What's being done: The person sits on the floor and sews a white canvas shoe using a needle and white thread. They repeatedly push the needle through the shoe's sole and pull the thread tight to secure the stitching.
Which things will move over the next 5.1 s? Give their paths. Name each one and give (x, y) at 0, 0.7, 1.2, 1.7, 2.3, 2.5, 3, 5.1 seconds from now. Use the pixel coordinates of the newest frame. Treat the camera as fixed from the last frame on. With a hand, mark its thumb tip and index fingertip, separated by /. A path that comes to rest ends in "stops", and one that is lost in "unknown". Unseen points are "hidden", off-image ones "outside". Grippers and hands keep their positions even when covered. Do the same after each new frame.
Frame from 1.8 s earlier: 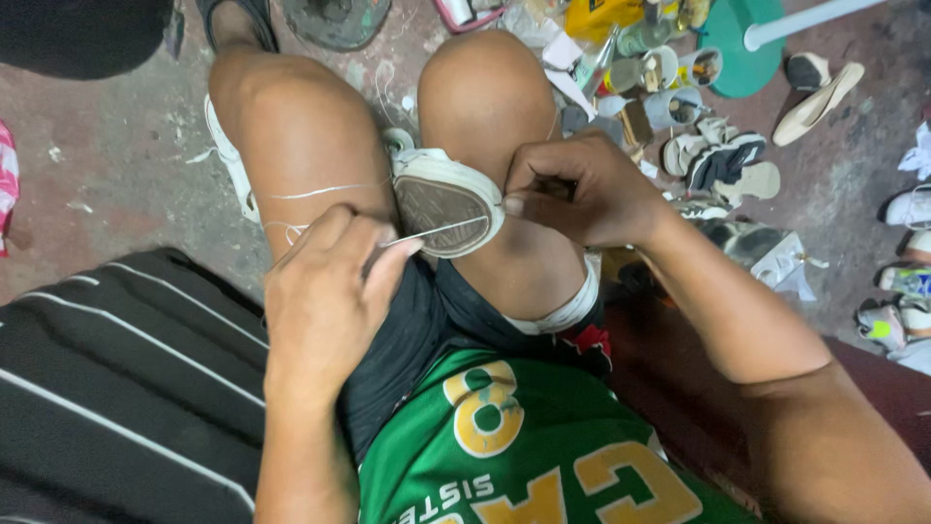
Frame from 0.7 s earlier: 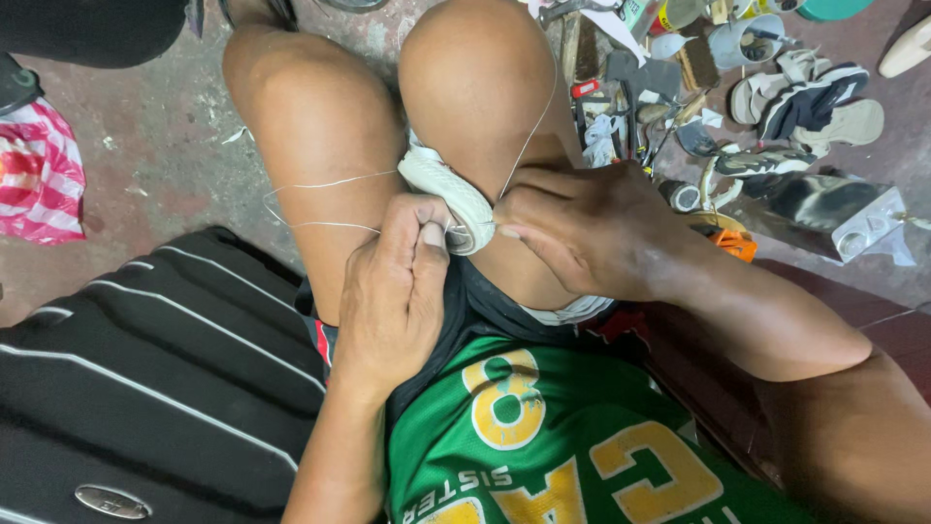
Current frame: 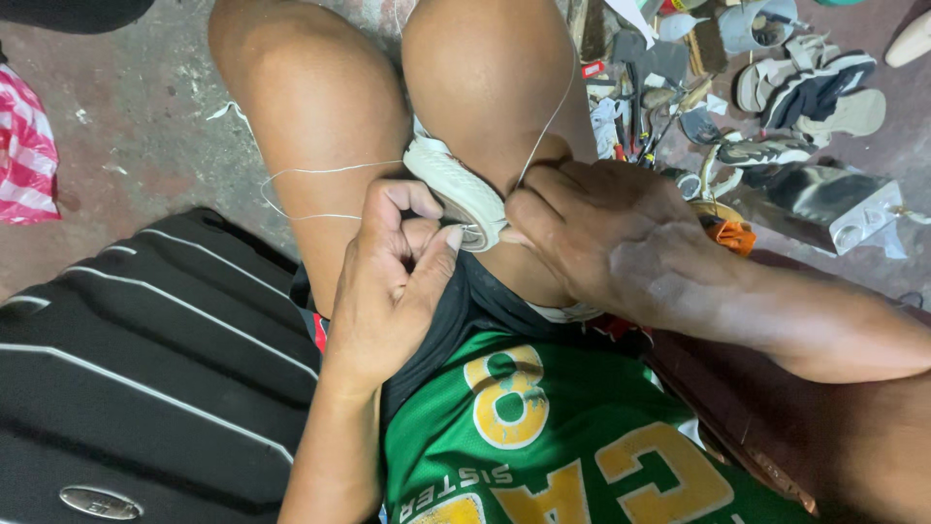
white canvas shoe with brown sole: (455, 191) (462, 191) (461, 171) (468, 195) (454, 186) (457, 201) (466, 204) (442, 182)
sewing awl needle: (477, 230) (539, 199) (587, 206) (578, 217) (641, 154) (658, 137) hidden hidden
white thread: (356, 217) (437, 208) (520, 213) (498, 219) (488, 247) (517, 238) (508, 254) hidden
left hand: (455, 232)/(429, 216) (520, 224)/(438, 185) (533, 260)/(500, 209) (468, 247)/(452, 211) (527, 266)/(499, 133) (535, 277)/(473, 131) (538, 283)/(455, 131) unknown
right hand: (527, 232)/(525, 218) (524, 231)/(596, 197) (579, 228)/(634, 203) (535, 268)/(529, 177) (511, 256)/(518, 245) (631, 149)/(634, 134) (578, 240)/(562, 196) (444, 245)/(447, 191)

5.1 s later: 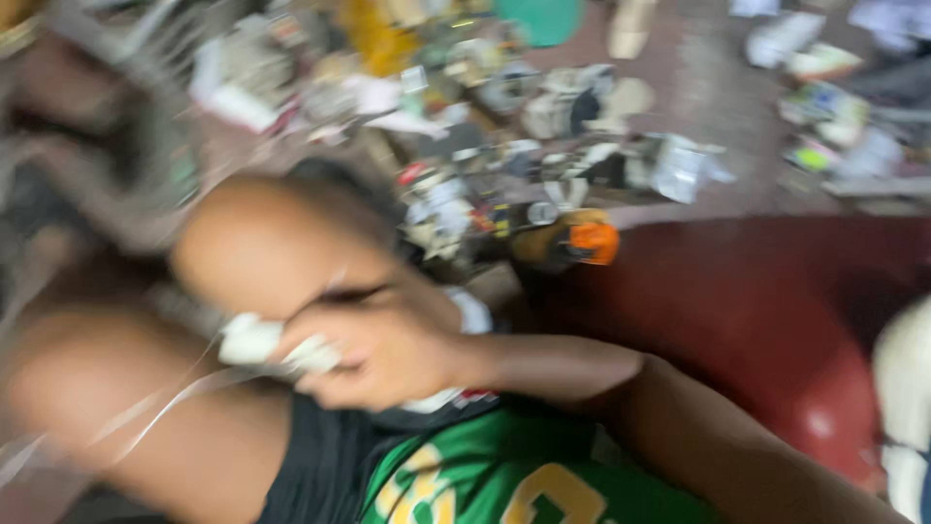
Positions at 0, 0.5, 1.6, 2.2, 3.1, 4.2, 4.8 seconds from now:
white canvas shoe with brown sole: (276, 344) (278, 338) (276, 360) (274, 348) (280, 347) (275, 343) (251, 359)
sewing awl needle: hidden (343, 334) (334, 361) (341, 357) (307, 350) (305, 337) (347, 279)
white thread: hidden (188, 373) (193, 391) (213, 408) (236, 376) (278, 403) (269, 406)
right hand: (307, 390)/(283, 349) (316, 371)/(297, 335) (328, 416)/(270, 340) (323, 393)/(267, 333) (313, 385)/(265, 331) (322, 391)/(270, 317) (334, 310)/(360, 328)

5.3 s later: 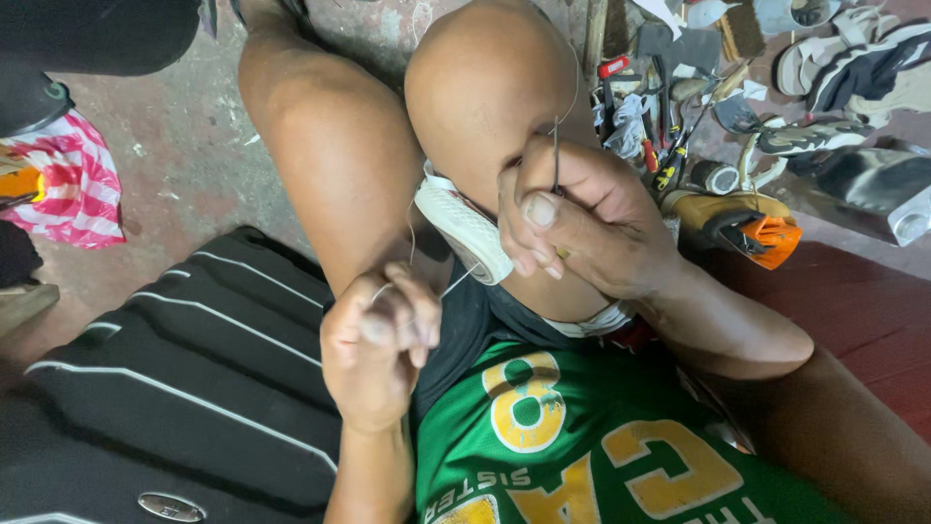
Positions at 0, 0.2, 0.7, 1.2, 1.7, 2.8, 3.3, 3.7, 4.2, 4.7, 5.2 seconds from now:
white canvas shoe with brown sole: (460, 229) (458, 226) (461, 215) (448, 221) (464, 222) (462, 203) (459, 197) (457, 188) (464, 184) (461, 193) (457, 196)
sewing awl needle: (556, 182) (551, 186) (537, 212) (499, 208) (534, 212) (528, 250) (522, 242) (518, 234) (530, 228) (543, 221) (547, 216)
white thread: (448, 288) (424, 264) (477, 261) (467, 263) (469, 295) (417, 149) (412, 137) (410, 127) (486, 238) (478, 242) (475, 243)
left hand: (415, 311)/(413, 318) (475, 281)/(442, 264) (501, 271)/(452, 265) (504, 264)/(452, 237) (501, 273)/(460, 264) (519, 259)/(448, 252) (513, 257)/(446, 247) (513, 252)/(446, 243) (517, 250)/(453, 236) (512, 254)/(449, 239) (512, 261)/(446, 246)
right hand: (537, 201)/(549, 230) (532, 208)/(552, 241) (501, 227)/(528, 244) (465, 220)/(479, 214) (505, 234)/(519, 246) (563, 250)/(522, 229) (571, 250)/(526, 230) (580, 260)/(529, 221) (579, 231)/(538, 216) (561, 226)/(531, 219) (534, 233)/(542, 228)

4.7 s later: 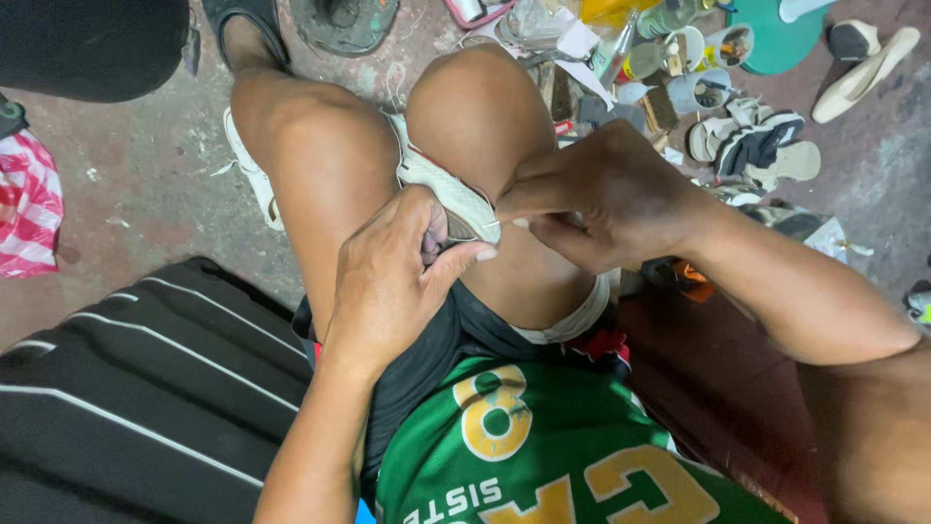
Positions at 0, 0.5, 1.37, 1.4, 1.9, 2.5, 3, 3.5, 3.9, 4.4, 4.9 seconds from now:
white canvas shoe with brown sole: (445, 192) (443, 194) (474, 186) (475, 183) (527, 192) (540, 192) (528, 183) (493, 171) (458, 179) (450, 181) (434, 183)
sewing awl needle: (521, 220) (524, 215) (606, 212) (609, 209) (681, 220) (685, 212) (671, 212) (626, 214) (578, 223) (530, 241) (480, 255)
white thread: (460, 240) (457, 241) (518, 221) (521, 218) (553, 196) (562, 180) (432, 163) (338, 267) (434, 231) (428, 291) (438, 260)
left hand: (492, 252)/(432, 236) (491, 259)/(428, 244) (482, 225)/(465, 207) (473, 222)/(457, 206) (396, 168)/(409, 137) (499, 168)/(492, 150) (294, 142)/(273, 132) (161, 290)/(138, 298) (444, 267)/(424, 208) (395, 302)/(395, 297) (427, 260)/(437, 247)
right hand: (537, 225)/(510, 217) (512, 232)/(520, 227) (587, 222)/(589, 218) (591, 223)/(593, 218) (664, 228)/(664, 226) (664, 219)/(665, 216) (650, 215)/(654, 211) (600, 223)/(606, 215) (546, 231)/(557, 224) (537, 246)/(534, 234) (533, 265)/(515, 250)

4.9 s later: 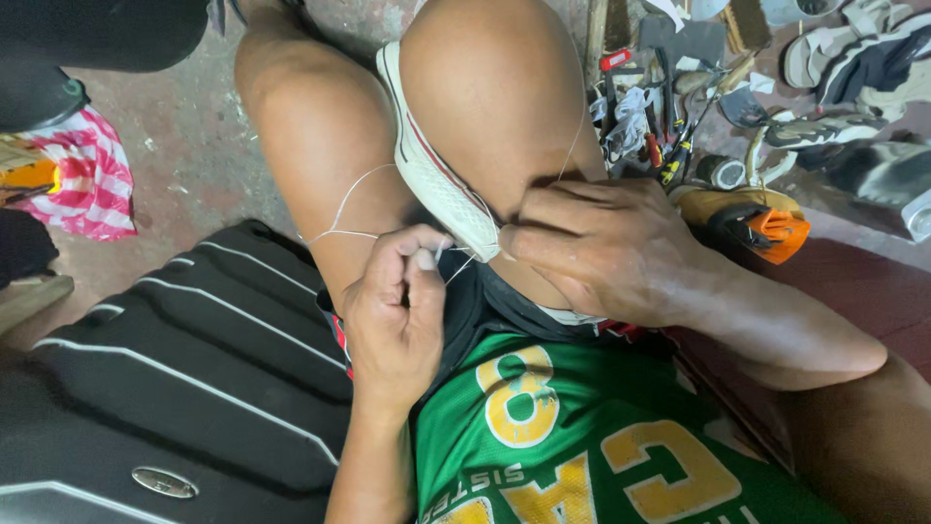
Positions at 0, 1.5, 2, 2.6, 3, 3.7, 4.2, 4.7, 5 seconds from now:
sewing awl needle: (480, 247) (589, 191) (548, 234) hidden hidden hidden (511, 279) (512, 248) (503, 241)
white thread: (436, 253) (513, 218) (505, 235) (469, 272) (529, 280) (492, 220) (490, 281) (446, 267) (428, 263)
left hand: (425, 254)/(435, 240) (500, 242)/(425, 208) (516, 252)/(500, 238) (447, 278)/(428, 248) (515, 287)/(478, 200) (529, 299)/(426, 194) (505, 295)/(411, 202) (430, 282)/(407, 269) (405, 281)/(406, 270)
right hand: (539, 258)/(517, 243) (582, 214)/(650, 205) (554, 244)/(615, 222) (668, 320)/(658, 309) (681, 284)/(698, 279) (802, 35)/(799, 30) (538, 274)/(517, 227) (467, 276)/(468, 223) (463, 268)/(464, 221)

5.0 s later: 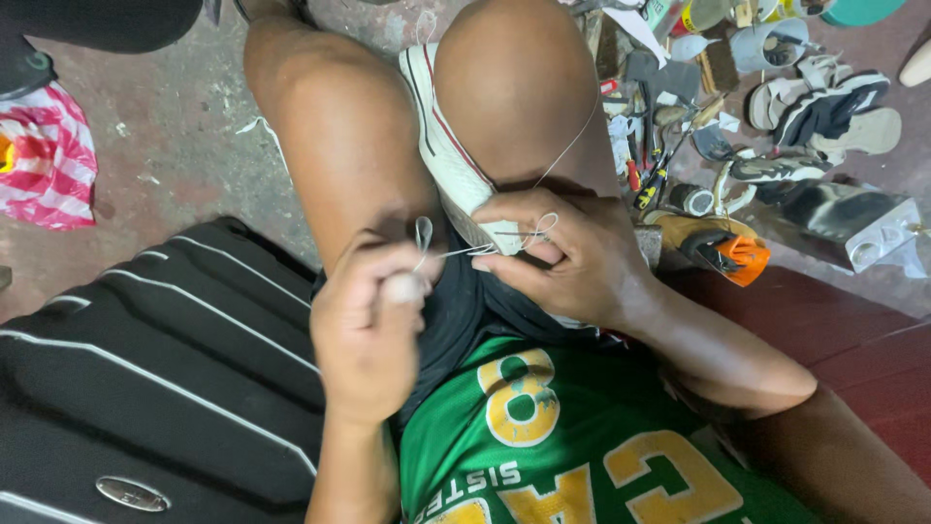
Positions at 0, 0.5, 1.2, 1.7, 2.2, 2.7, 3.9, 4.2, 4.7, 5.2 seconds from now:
white canvas shoe with brown sole: (455, 163) (450, 154) (453, 163) (452, 167) (454, 162) (466, 174) (448, 158) (434, 158) (442, 166) (445, 173)
sewing awl needle: (524, 236) (520, 226) (501, 234) (472, 230) (642, 201) (571, 158) (525, 225) (527, 225) (532, 226) (552, 222)
white thread: (448, 255) (392, 247) (434, 239) (421, 228) (490, 244) (486, 260) (467, 235) (459, 238) (450, 245) (449, 261)
left hand: (425, 271)/(424, 261) (290, 248)/(274, 277) (469, 254)/(442, 268) (412, 231)/(396, 247) (482, 254)/(455, 243) (461, 261)/(435, 271) (500, 249)/(459, 230) (495, 247)/(451, 228) (493, 251)/(450, 222) (481, 260)/(443, 244)
right hand: (479, 262)/(487, 213) (473, 250)/(477, 205) (502, 301)/(491, 190) (484, 261)/(470, 193) (593, 213)/(599, 228) (557, 183)/(553, 212) (571, 246)/(536, 221) (573, 241)/(526, 223) (540, 225)/(520, 217) (527, 231)/(532, 224)

